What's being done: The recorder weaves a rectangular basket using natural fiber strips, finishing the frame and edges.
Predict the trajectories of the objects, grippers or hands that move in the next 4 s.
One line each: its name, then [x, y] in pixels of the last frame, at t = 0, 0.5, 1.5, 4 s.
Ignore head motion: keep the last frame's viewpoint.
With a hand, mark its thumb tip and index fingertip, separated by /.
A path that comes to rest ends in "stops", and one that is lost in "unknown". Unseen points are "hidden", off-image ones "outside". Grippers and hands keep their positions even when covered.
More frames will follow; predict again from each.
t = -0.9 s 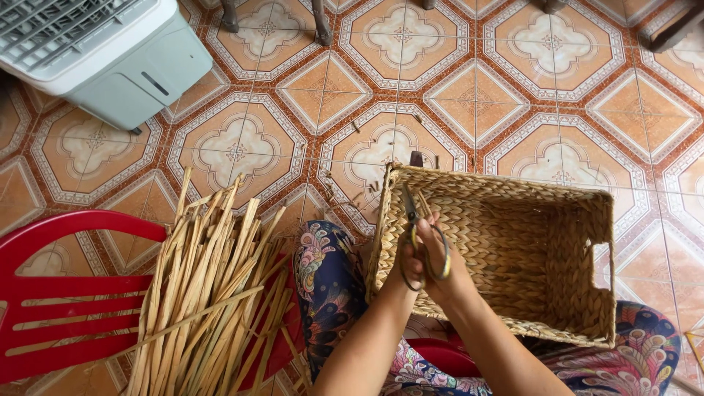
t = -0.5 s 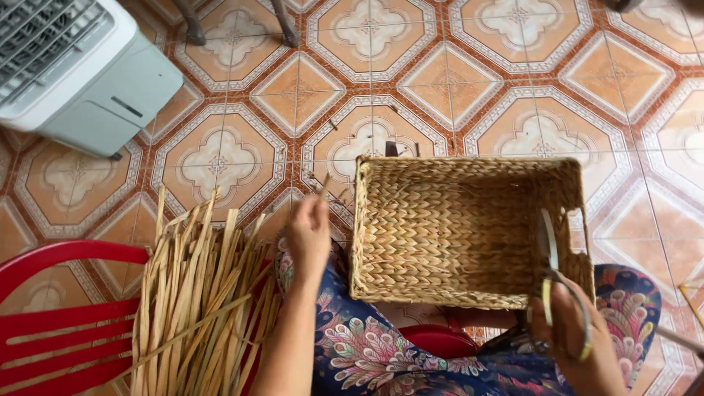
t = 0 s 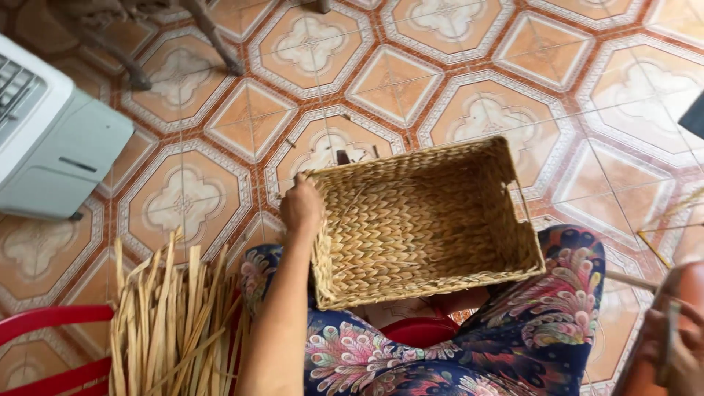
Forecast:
woven rectangular basket: [418, 222] [417, 224] [429, 206] hidden
metal scissors: [669, 339] hidden hidden outside
left hand: [311, 176]/[304, 179] [318, 207]/[315, 202] [259, 236]/[305, 207] unknown

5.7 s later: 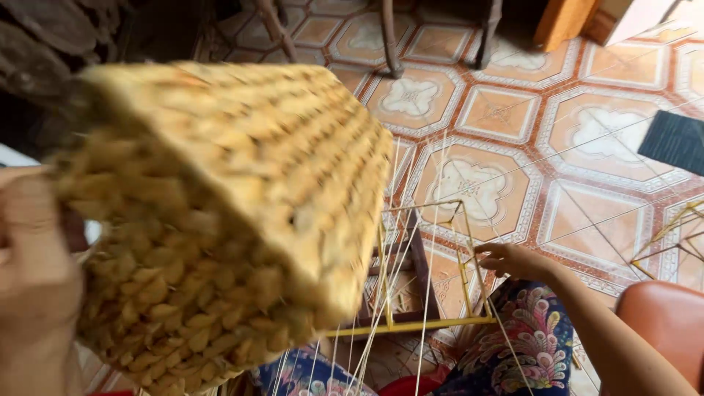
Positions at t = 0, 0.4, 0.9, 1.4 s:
woven rectangular basket: hidden [351, 215] [441, 154] [486, 136]
yellow wire basket frame with strings: [418, 270] [460, 294] stops
right hand: [480, 260]/[476, 247] [522, 217]/[523, 194] [486, 284]/[488, 238] [601, 106]/[570, 115]

